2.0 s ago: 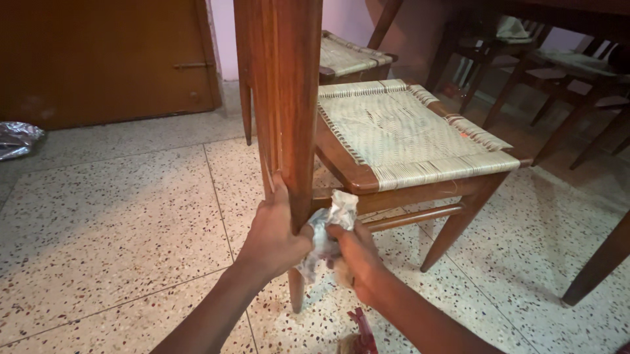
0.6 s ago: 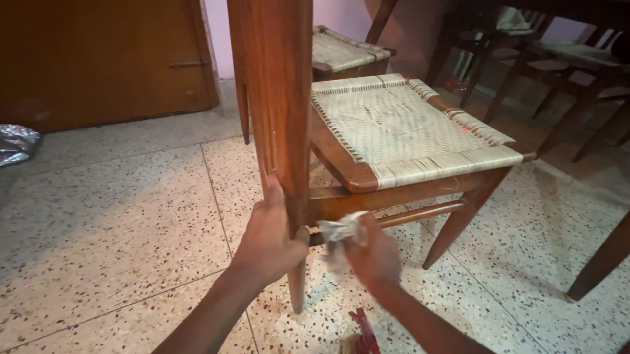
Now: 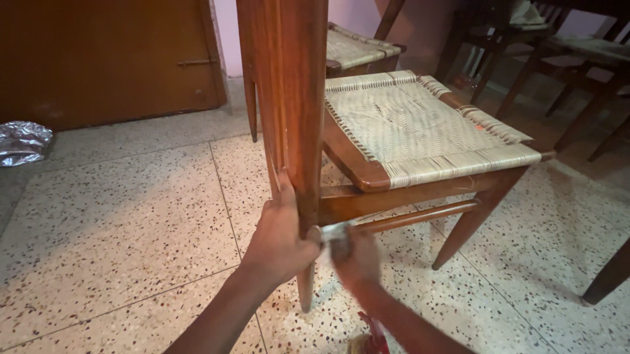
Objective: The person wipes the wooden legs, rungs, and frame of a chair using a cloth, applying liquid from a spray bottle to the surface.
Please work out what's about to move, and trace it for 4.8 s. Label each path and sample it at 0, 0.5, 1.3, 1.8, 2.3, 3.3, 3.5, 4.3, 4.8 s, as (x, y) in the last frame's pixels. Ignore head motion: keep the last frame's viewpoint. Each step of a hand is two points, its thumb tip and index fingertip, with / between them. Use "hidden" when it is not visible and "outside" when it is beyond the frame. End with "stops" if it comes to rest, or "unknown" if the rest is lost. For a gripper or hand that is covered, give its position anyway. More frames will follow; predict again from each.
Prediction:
crumpled white cloth: (336, 236) (349, 240) (330, 234) (405, 229) (336, 236) (368, 228) (330, 242) (395, 226) (336, 244)
right hand: (336, 240)/(342, 232) (369, 239)/(363, 233) (325, 245)/(332, 236) (417, 224)/(420, 216) (336, 247)/(329, 233) (368, 238)/(369, 225) (327, 253)/(325, 237) (397, 227)/(397, 208) (348, 255)/(339, 237)

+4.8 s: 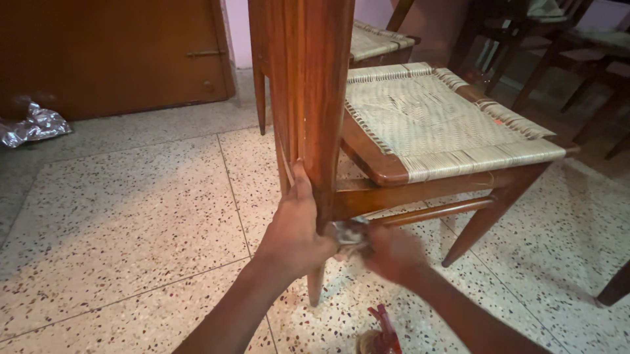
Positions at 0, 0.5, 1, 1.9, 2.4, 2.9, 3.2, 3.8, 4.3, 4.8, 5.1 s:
crumpled white cloth: (349, 239) (414, 230) (350, 242) (362, 241) (418, 229) (338, 259) (397, 235) (351, 250) (399, 236) (367, 246) (353, 253)
left hand: (331, 237)/(287, 161) (329, 233)/(288, 165) (331, 235)/(289, 165) (331, 231)/(286, 164) (329, 230)/(285, 165) (332, 231)/(285, 163) (328, 231)/(286, 162) (333, 241)/(287, 163) (328, 233)/(288, 160) (330, 233)/(289, 167) (327, 213)/(300, 205)
right hand: (361, 250)/(352, 232) (411, 223)/(419, 208) (356, 247)/(357, 233) (368, 250)/(364, 217) (425, 226)/(426, 206) (349, 255)/(344, 237) (407, 229)/(400, 214) (367, 244)/(358, 226) (412, 229)/(408, 207) (376, 239)/(370, 225) (362, 249)/(359, 231)

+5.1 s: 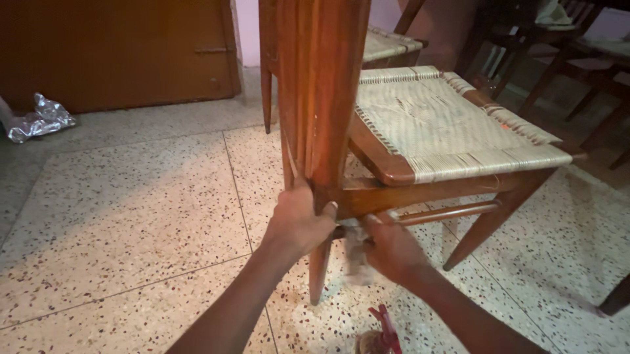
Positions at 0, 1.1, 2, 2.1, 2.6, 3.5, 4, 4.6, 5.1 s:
crumpled white cloth: (356, 251) (380, 237) (352, 252) (370, 246) (410, 231) (346, 257) (369, 264) (358, 342) (360, 336)
left hand: (332, 209)/(306, 200) (334, 206)/(314, 217) (332, 208)/(313, 224) (333, 205)/(313, 216) (334, 205)/(311, 215) (354, 218)/(338, 258) (374, 252)/(372, 246) (357, 324)/(340, 317) (365, 319)/(345, 318)
right hand: (365, 247)/(363, 229) (392, 236)/(388, 223) (361, 241)/(355, 231) (378, 239)/(371, 230) (419, 221)/(423, 210) (360, 238)/(366, 222) (397, 241)/(383, 229) (374, 332)/(383, 301) (377, 328)/(373, 289)

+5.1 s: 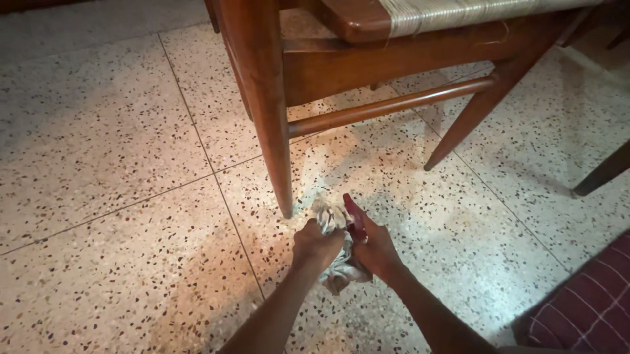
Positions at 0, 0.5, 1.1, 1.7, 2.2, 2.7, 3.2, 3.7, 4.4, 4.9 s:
crumpled white cloth: (337, 248) (336, 245) (352, 232) (490, 143) (536, 126) (506, 125) (487, 124) (470, 152) (440, 151) (415, 161)
amber spray bottle with red trigger: (356, 236) (356, 233) (381, 219) outside outside outside outside outside outside (527, 228)
left hand: (341, 231)/(320, 233) (338, 228)/(319, 232) (356, 219)/(335, 217) (511, 129)/(465, 138) (565, 118)/(511, 120) (532, 108)/(482, 113) (515, 117)/(466, 124) (496, 143)/(445, 147) (460, 144)/(417, 148) (430, 165)/(396, 162)
right hand: (355, 238)/(349, 200) (346, 231)/(352, 202) (369, 209)/(385, 172) outside outside outside outside outside (625, 154)/(603, 161) (498, 179)/(504, 170)

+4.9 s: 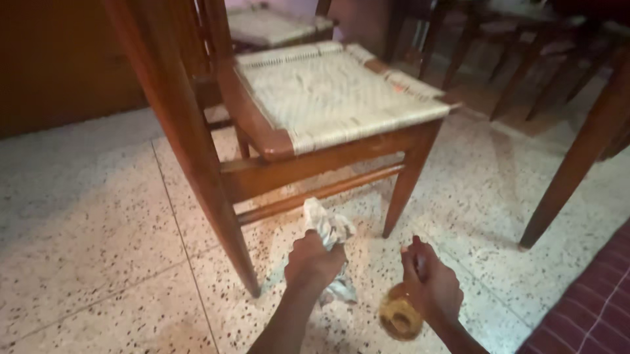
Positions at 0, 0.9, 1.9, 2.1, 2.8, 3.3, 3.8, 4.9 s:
crumpled white cloth: (332, 246) (328, 264) (354, 277) (362, 257) (433, 153) (431, 172) (428, 168) (420, 175)
amber spray bottle with red trigger: (406, 298) (355, 265) hidden hidden (350, 271) stops
left hand: (341, 249)/(320, 247) (338, 261)/(315, 263) (346, 242)/(356, 252) (356, 226)/(368, 244) (341, 209)/(319, 195) (335, 202)/(320, 197) stops
right hand: (402, 256)/(412, 247) (352, 240)/(353, 230) (358, 260)/(353, 245) (367, 269)/(367, 233) (444, 149)/(462, 143) (424, 181)/(427, 173) (431, 155)/(438, 153) (423, 171)/(438, 168)

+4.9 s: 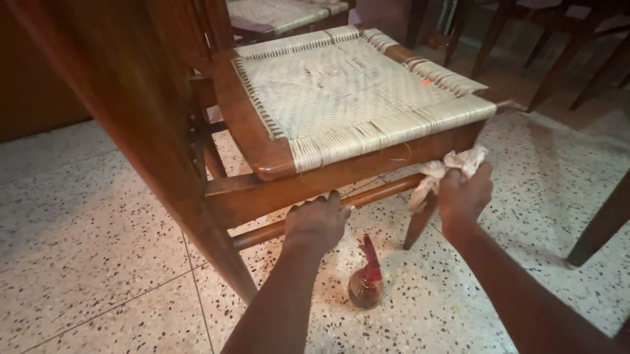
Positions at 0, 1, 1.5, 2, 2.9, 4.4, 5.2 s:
crumpled white cloth: (448, 173) (425, 188) (395, 190) (379, 194) (372, 192) (401, 181) (439, 195)
right hand: (452, 168)/(470, 164) (421, 178)/(440, 174) (399, 209)/(409, 184) (388, 214)/(376, 192) (381, 204)/(374, 188) (403, 192)/(401, 175) (461, 184)/(464, 176)

